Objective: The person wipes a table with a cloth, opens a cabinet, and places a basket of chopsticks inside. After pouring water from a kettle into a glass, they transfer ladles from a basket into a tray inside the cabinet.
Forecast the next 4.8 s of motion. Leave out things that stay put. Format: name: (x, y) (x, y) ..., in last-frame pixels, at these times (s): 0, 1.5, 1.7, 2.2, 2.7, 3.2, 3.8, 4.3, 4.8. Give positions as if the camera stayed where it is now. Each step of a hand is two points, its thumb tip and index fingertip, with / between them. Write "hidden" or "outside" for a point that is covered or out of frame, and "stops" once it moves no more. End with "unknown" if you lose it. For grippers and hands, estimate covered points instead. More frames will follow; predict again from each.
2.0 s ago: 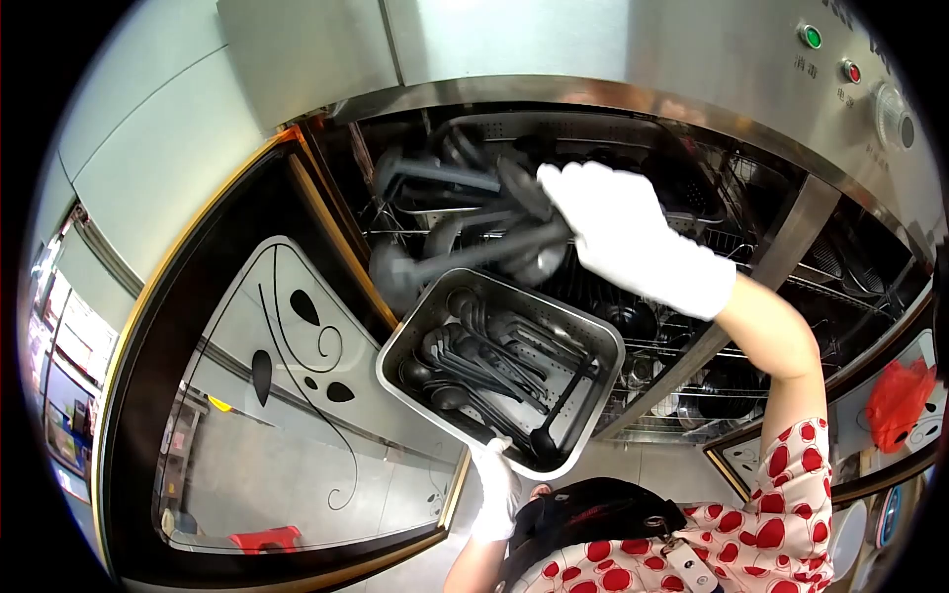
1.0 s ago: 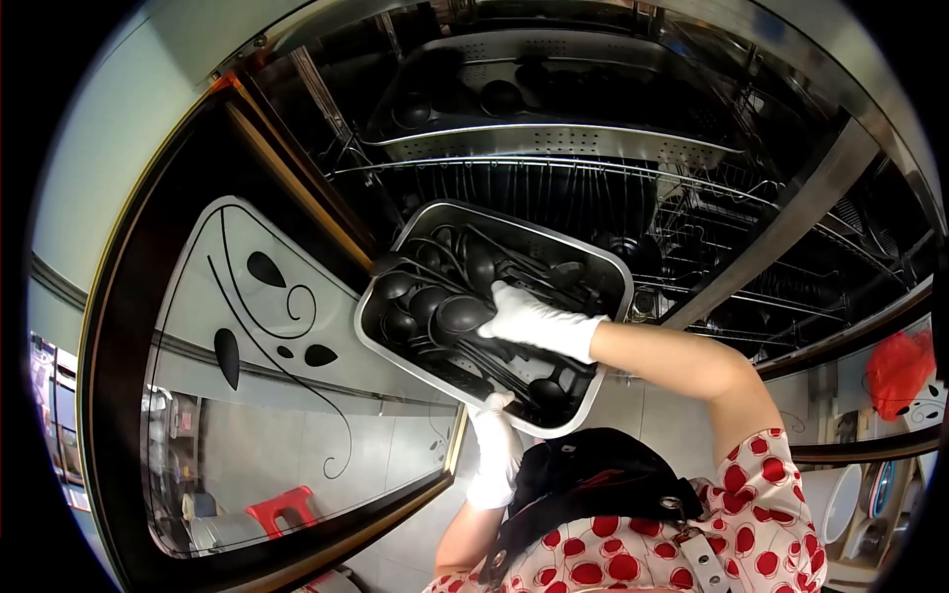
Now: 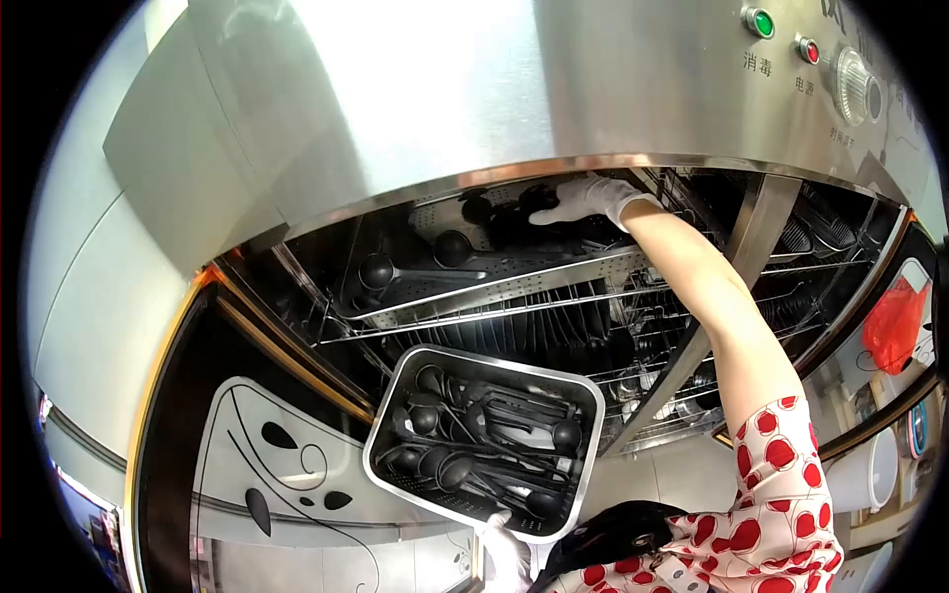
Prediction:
bunch of black ladles: (531, 216) (411, 448) (439, 425) (472, 442) hidden hidden hidden hidden hidden
small black spoon: hidden hidden hidden (538, 472) (592, 450) (633, 430) hidden hidden hidden
right hand: (532, 226)/(560, 199) (463, 424)/(410, 401) (457, 429)/(443, 376) (490, 408)/(480, 391) (538, 481)/(536, 472) (642, 427)/(643, 422) (608, 373)/(608, 374) (571, 253)/(560, 242) (434, 284)/(450, 244)

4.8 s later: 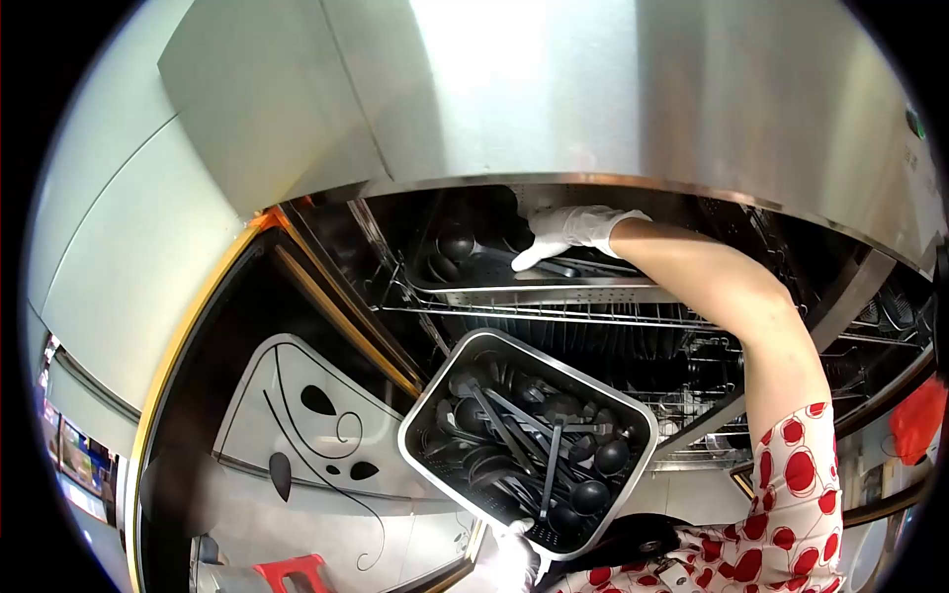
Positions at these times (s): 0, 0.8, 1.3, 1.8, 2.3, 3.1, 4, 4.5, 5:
rectangular perforated metal basket: (528, 442) (528, 440) (527, 441) (529, 443) (530, 447) (532, 449) (535, 460) (567, 559) outside
bunch of black ladles: (497, 246) (505, 223) (525, 205) (500, 207) (490, 437) (521, 460) hidden hidden hidden
left hand: (524, 523)/(517, 509) (524, 523)/(526, 512) (519, 517)/(518, 505) (524, 518)/(514, 502) (504, 502)/(517, 487) (516, 502)/(520, 493) (546, 532)/(538, 516) outside outside
right hand: (516, 273)/(537, 231) (540, 247)/(535, 233) (550, 195)/(542, 173) (548, 233)/(546, 210) (508, 473)/(518, 466) (577, 511)/(582, 500) (521, 519)/(513, 490) (614, 592)/(594, 581) outside

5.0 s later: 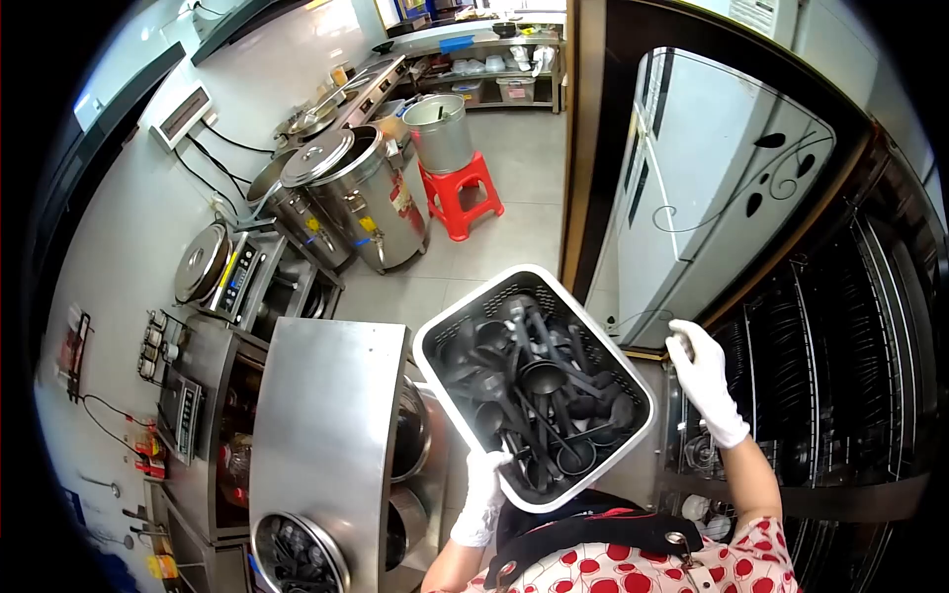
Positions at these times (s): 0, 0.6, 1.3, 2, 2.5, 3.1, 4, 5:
rectangular perforated metal basket: (534, 385) (348, 363) (316, 372) (316, 372) (316, 372) (316, 372) (316, 372) hidden
round steel colander: (300, 556) (300, 556) (300, 556) (300, 556) (287, 571) (332, 538) (656, 432) (744, 348)
bunch of black ladles: hidden hidden hidden (316, 584) (301, 589) (349, 564) (633, 461) (904, 273)
left hand: (505, 458)/(510, 440) (336, 408)/(341, 410) (323, 493)/(316, 492) outside outside (301, 579)/(302, 568) (579, 457)/(589, 440) (691, 334)/(695, 329)
right hand: (670, 344)/(673, 330) (514, 346)/(517, 347) (509, 406)/(515, 408) (307, 537)/(314, 533) (294, 534)/(297, 525) (319, 539)/(307, 503) (676, 468)/(680, 460) (922, 301)/(926, 285)

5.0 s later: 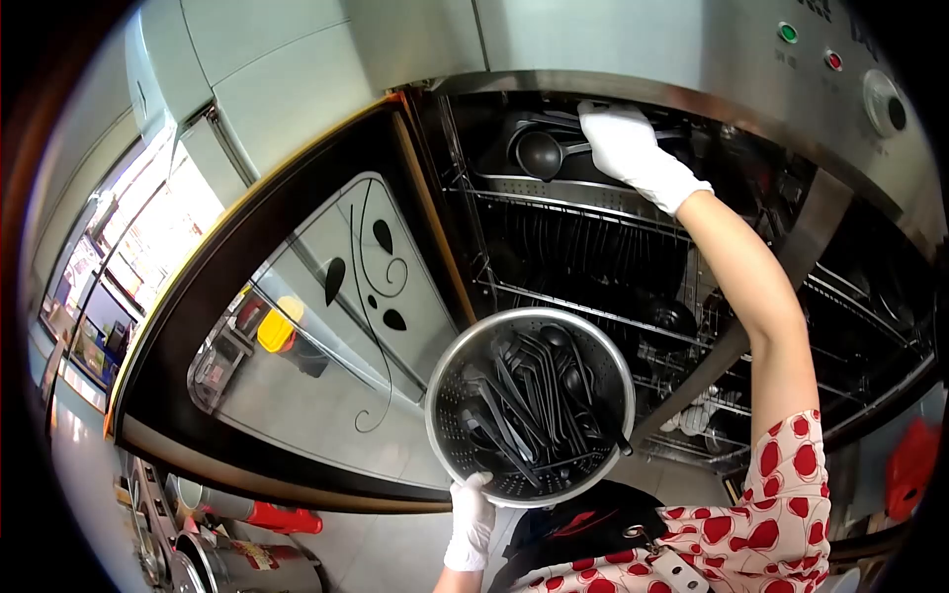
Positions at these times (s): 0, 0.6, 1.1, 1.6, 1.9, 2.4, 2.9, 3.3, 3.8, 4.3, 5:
round steel colander: (529, 406) (519, 382) (520, 383) (512, 389) (519, 390) (522, 393) (517, 397) (517, 398) (510, 407) (507, 409) (500, 393)
bunch of black ladles: (560, 145) (569, 170) (569, 170) (569, 170) (569, 170) (569, 170) (569, 170) (569, 170) hidden hidden hidden
bunch of black ladles: (526, 403) (512, 377) (497, 373) (494, 382) (512, 384) (515, 386) (518, 387) (514, 387) (497, 402) (502, 388) (491, 335)
left hand: (485, 476)/(483, 465) (486, 455)/(483, 441) (500, 452)/(497, 443) (489, 462)/(486, 453) (488, 459)/(492, 453) (493, 464)/(488, 451) (495, 464)/(485, 448) (498, 468)/(485, 453) (488, 477)/(481, 466) (490, 473)/(483, 461) (477, 456)/(472, 446)
right hand: (607, 141)/(594, 122) (555, 182)/(562, 154) (501, 406)/(542, 343) (494, 415)/(524, 362) (579, 393)/(583, 387) (665, 359)/(669, 351) (654, 351)/(661, 337) (578, 373)/(592, 346) (514, 419)/(546, 368) (505, 423)/(535, 364) (519, 380)/(520, 323)

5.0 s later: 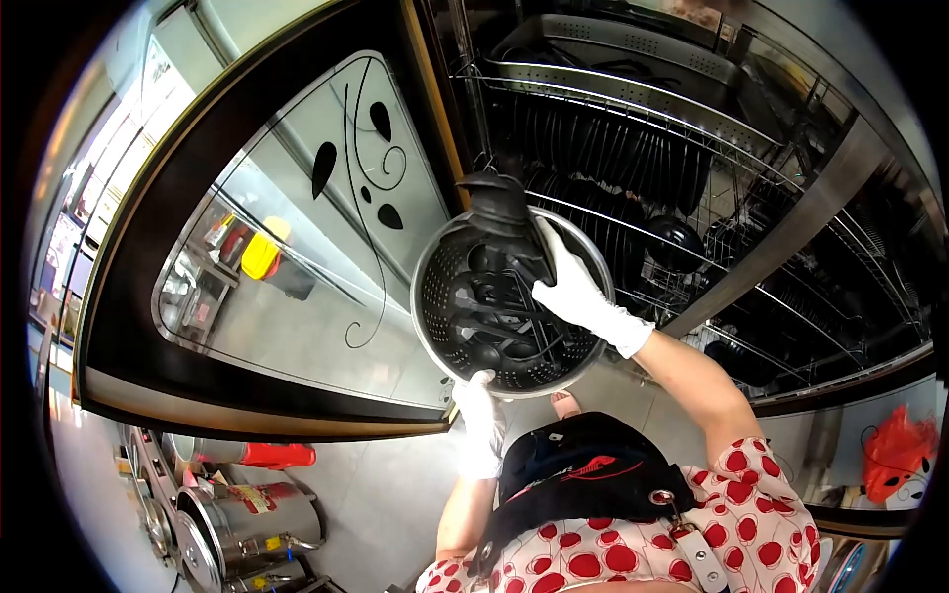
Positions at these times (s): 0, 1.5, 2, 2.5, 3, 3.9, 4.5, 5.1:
round steel colander: (512, 301) (544, 262) (538, 260) (537, 270) (545, 283) (559, 297) (540, 274) (549, 264)
bunch of black ladles: (512, 230) (624, 42) (588, 38) (630, 41) hidden hidden hidden hidden
bunch of black ladles: hidden (542, 275) (535, 267) (530, 274) (529, 274) (544, 254) (552, 177) (553, 142)
left hand: (487, 373)/(480, 361) (502, 339)/(500, 324) (508, 342)/(498, 325) (508, 350)/(503, 341) (518, 364)/(510, 347) (532, 372)/(525, 357) (508, 350)/(505, 340) (510, 337)/(504, 324)
right hand: (541, 283)/(543, 219) (688, 57)/(672, 32) (654, 66)/(626, 39) (616, 124)/(623, 130) (544, 327)/(564, 247) (569, 287)/(574, 246) (579, 227)/(562, 178) (588, 194)/(560, 138)

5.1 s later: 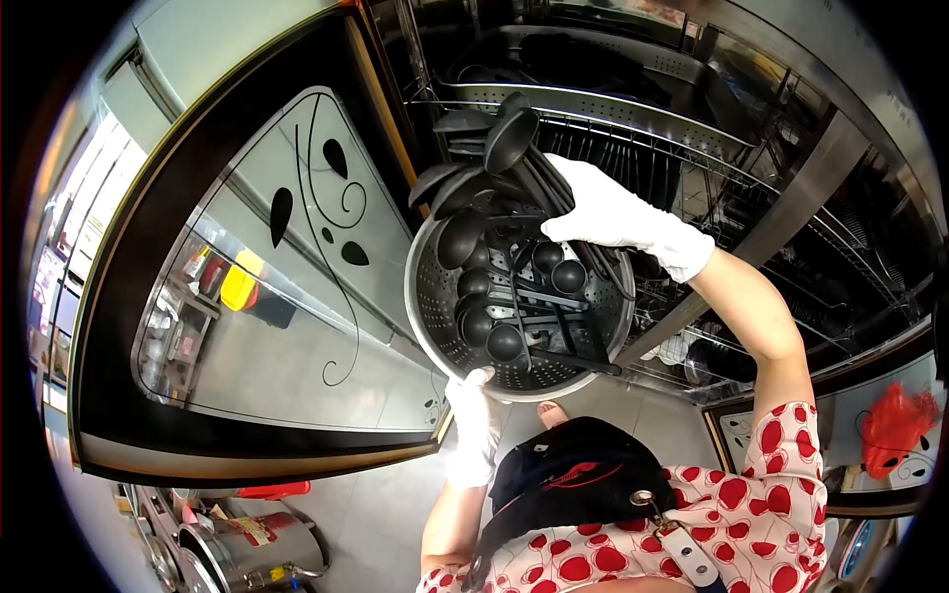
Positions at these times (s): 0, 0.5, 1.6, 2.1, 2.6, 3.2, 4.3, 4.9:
round steel colander: (519, 294) (520, 280) (524, 258) (526, 263) (527, 266) (515, 284) (521, 309) (536, 306)
bunch of black ladles: (512, 175) (585, 66) (572, 61) (609, 59) (609, 59) hidden hidden hidden
bunch of small black ladles: (516, 304) (518, 283) (522, 256) (523, 261) (523, 264) (505, 281) (512, 314) (529, 294)
left hand: (485, 370)/(479, 357) (486, 361)/(483, 351) (487, 338)/(485, 325) (486, 344)/(480, 329) (487, 347)/(480, 331) (492, 369)/(481, 350) (497, 394)/(487, 375) (502, 391)/(495, 370)
right hand: (551, 227)/(520, 168) (600, 110)/(604, 105) (598, 66)/(600, 66) (643, 84)/(640, 65) (671, 74)/(675, 58) (562, 317)/(567, 281) (554, 360)/(538, 291) (563, 336)/(555, 306)

